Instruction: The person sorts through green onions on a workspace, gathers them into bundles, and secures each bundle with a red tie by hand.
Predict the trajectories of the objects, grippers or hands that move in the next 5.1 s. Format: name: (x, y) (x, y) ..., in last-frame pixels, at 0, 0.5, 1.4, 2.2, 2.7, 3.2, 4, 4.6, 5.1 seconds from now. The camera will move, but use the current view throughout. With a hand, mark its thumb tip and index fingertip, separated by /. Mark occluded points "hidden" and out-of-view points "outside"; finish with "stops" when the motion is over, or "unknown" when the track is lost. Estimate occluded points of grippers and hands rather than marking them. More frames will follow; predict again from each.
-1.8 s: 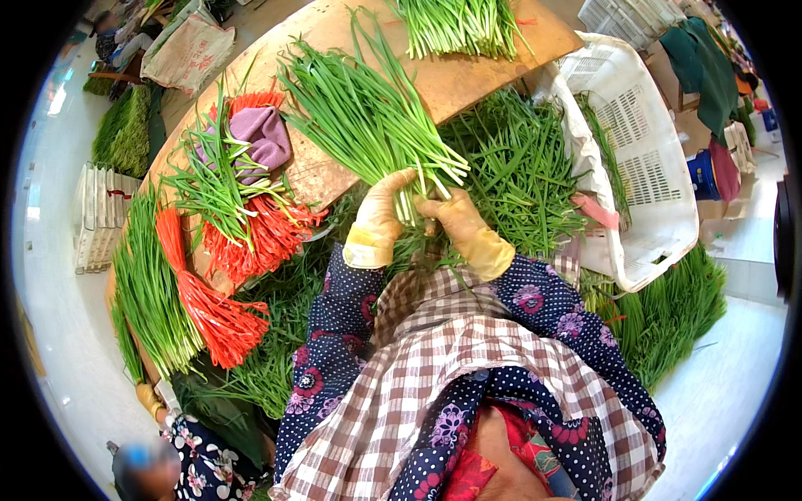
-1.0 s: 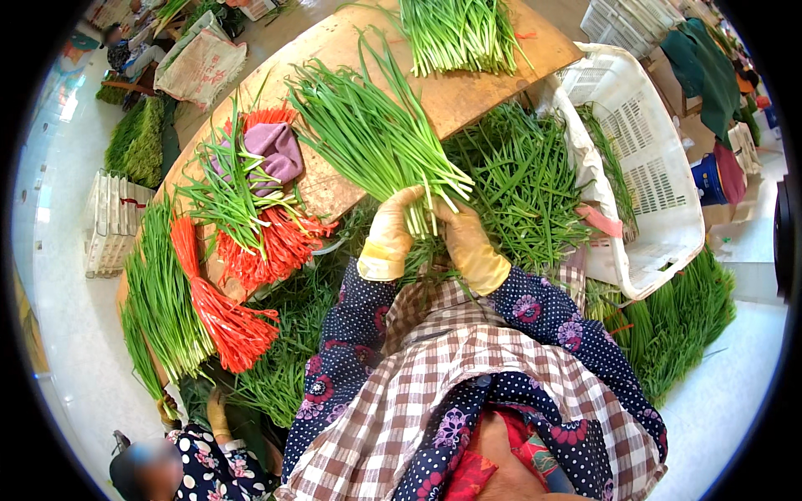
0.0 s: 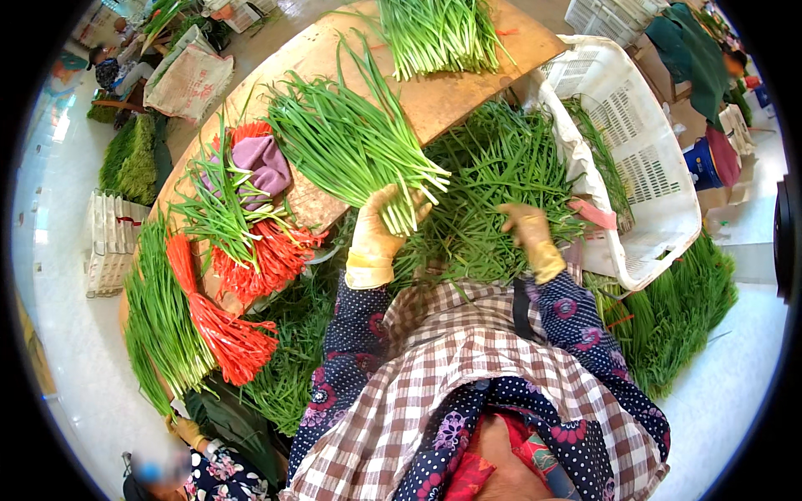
left hand: (387, 188)/(400, 181) (400, 180)/(406, 177) (415, 170)/(416, 161) (414, 178)/(414, 170) (408, 177)/(409, 169) stops
right hand: (502, 211)/(496, 213) (429, 184)/(420, 172) (509, 228)/(509, 226) (435, 185)/(440, 184) (526, 214)/(532, 198) (421, 182)/(426, 179) (420, 198)/(431, 191) (497, 233)/(496, 223) (417, 195)/(418, 189)

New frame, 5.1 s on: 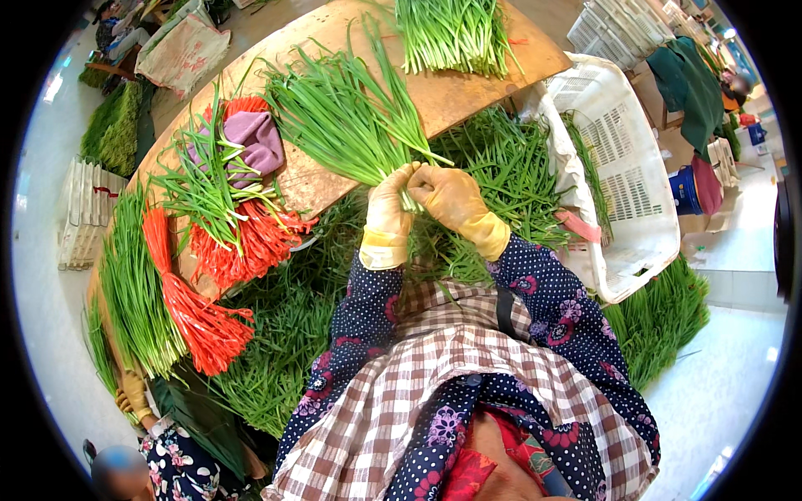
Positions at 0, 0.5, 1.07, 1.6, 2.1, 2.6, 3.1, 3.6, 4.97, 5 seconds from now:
small bunch of green onions: (356, 123) (353, 120) (353, 121) (360, 122) (354, 121) (358, 146) (356, 153) (357, 153) (360, 164) (359, 166)
left hand: (403, 167)/(409, 162) (403, 166)/(408, 162) (403, 166)/(408, 161) (402, 163)/(407, 160) (402, 163)/(408, 158) (403, 202)/(412, 197) (399, 210)/(412, 203) (395, 213)/(408, 202) (370, 216)/(394, 193) (370, 217)/(393, 193)
right hand: (413, 189)/(414, 184) (417, 191)/(417, 185) (404, 191)/(414, 190) (418, 173)/(423, 180) (418, 172)/(437, 176) (418, 134)/(415, 129) (378, 126)/(373, 115) (391, 107)/(389, 104) (410, 167)/(403, 146) (407, 163)/(401, 143)

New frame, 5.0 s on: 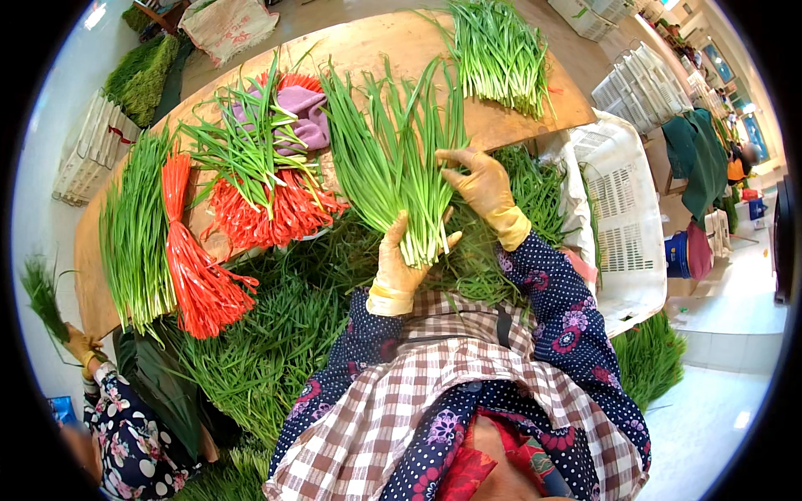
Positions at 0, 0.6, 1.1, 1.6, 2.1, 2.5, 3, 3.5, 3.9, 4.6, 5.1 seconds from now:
small bunch of green onions: (401, 165) (397, 165) (396, 164) (398, 168) (400, 163) (400, 162) (406, 156) (429, 183) (424, 199) (421, 214) (415, 212)
left hand: (402, 213)/(425, 198) (396, 213)/(421, 198) (400, 214)/(422, 199) (401, 210)/(425, 196) (414, 215)/(425, 208) (406, 217)/(424, 206) (449, 247)/(431, 218) (440, 259)/(409, 222) (410, 212)/(446, 208) (412, 200)/(443, 183) (409, 205)/(431, 180)
right hand: (445, 173)/(442, 154) (437, 174)/(431, 161) (411, 155)/(419, 160) (431, 142)/(444, 144) (464, 128)/(460, 134) (538, 170)/(536, 167) (406, 232)/(415, 187) (440, 226)/(425, 225) (454, 229)/(433, 232) (473, 258)/(478, 262) (478, 267)/(482, 268)

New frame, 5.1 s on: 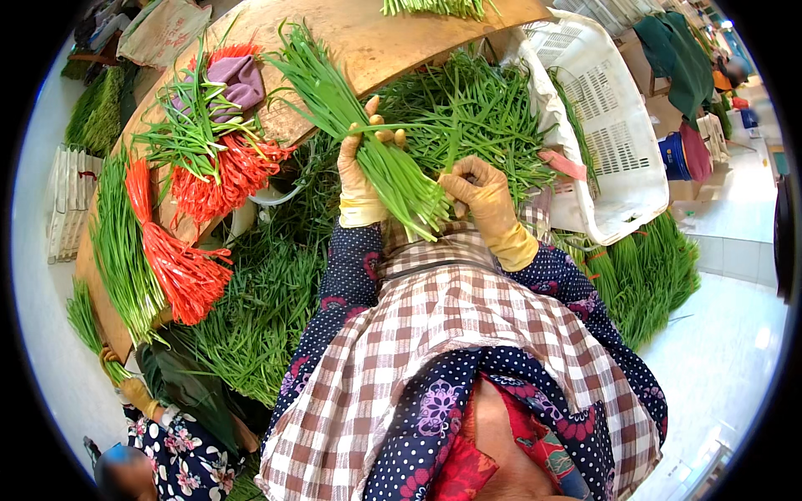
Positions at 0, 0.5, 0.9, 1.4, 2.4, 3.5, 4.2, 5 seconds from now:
small bunch of green onions: (366, 138) (353, 138) (353, 132) (366, 112) (377, 119) stops
left hand: (355, 131)/(378, 102) (340, 128)/(365, 99) (354, 130)/(367, 104) (389, 121)/(390, 117) (407, 145)/(405, 133) (411, 156)/(402, 143) stops
right hand: (444, 179)/(449, 179) (550, 176)/(546, 180) (447, 166)/(450, 154) (389, 186)/(415, 127) (405, 190)/(421, 143) (383, 83)/(369, 72) (366, 55)/(365, 58) (361, 12)/(364, 15)

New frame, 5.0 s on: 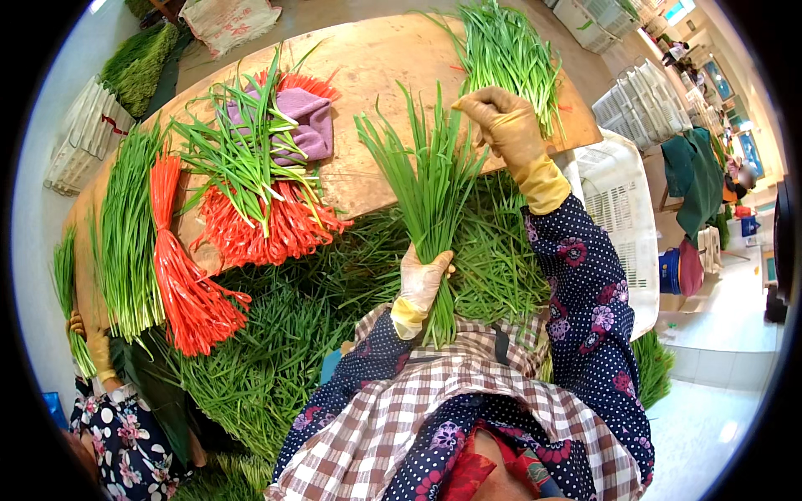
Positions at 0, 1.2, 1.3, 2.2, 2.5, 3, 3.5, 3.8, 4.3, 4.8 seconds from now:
right hand: (459, 111)/(458, 113) (447, 183)/(438, 166) (448, 184)/(434, 167) (451, 188)/(448, 178) (470, 152)/(460, 153) (431, 163)/(429, 164) (430, 168)/(426, 169) (450, 172)/(442, 162) (512, 124)/(516, 115) (488, 216)/(486, 219)

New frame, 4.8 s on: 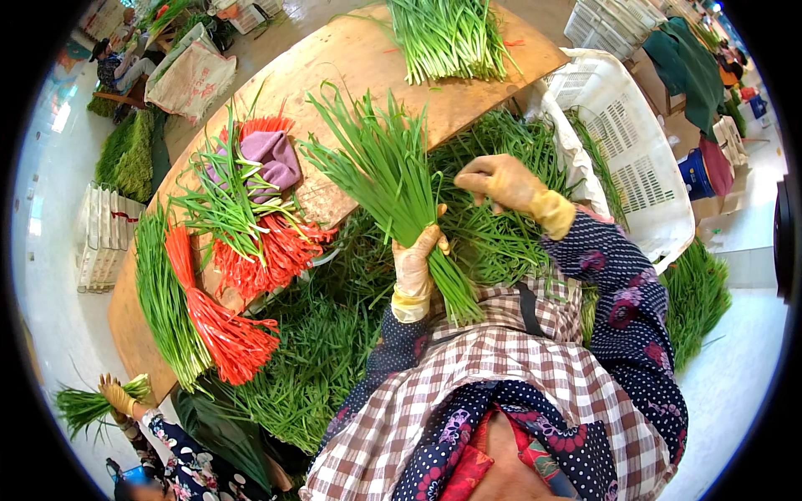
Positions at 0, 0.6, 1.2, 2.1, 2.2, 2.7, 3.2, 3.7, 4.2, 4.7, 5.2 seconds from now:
small bunch of green onions: (403, 207) (403, 206) (399, 168) (323, 15) (335, 4) (433, 14) (438, 39) hidden hidden hidden hidden
left hand: (435, 226)/(427, 206) (435, 229)/(429, 210) (440, 192)/(428, 170) (362, 37)/(343, 23) (370, 28)/(350, 12) outside outside outside (406, 2)/outside (403, 8)/(380, 2) (455, 24)/(393, 22)
right hand: (460, 182)/(464, 184) (465, 143)/(467, 149) (438, 226)/(431, 166) (350, 89)/(363, 22) (359, 76)/(375, 15) (427, 1)/outside (434, 18)/(448, 14) (478, 19)/(479, 12) (429, 35)/(416, 22) outside (460, 39)/(485, 45)

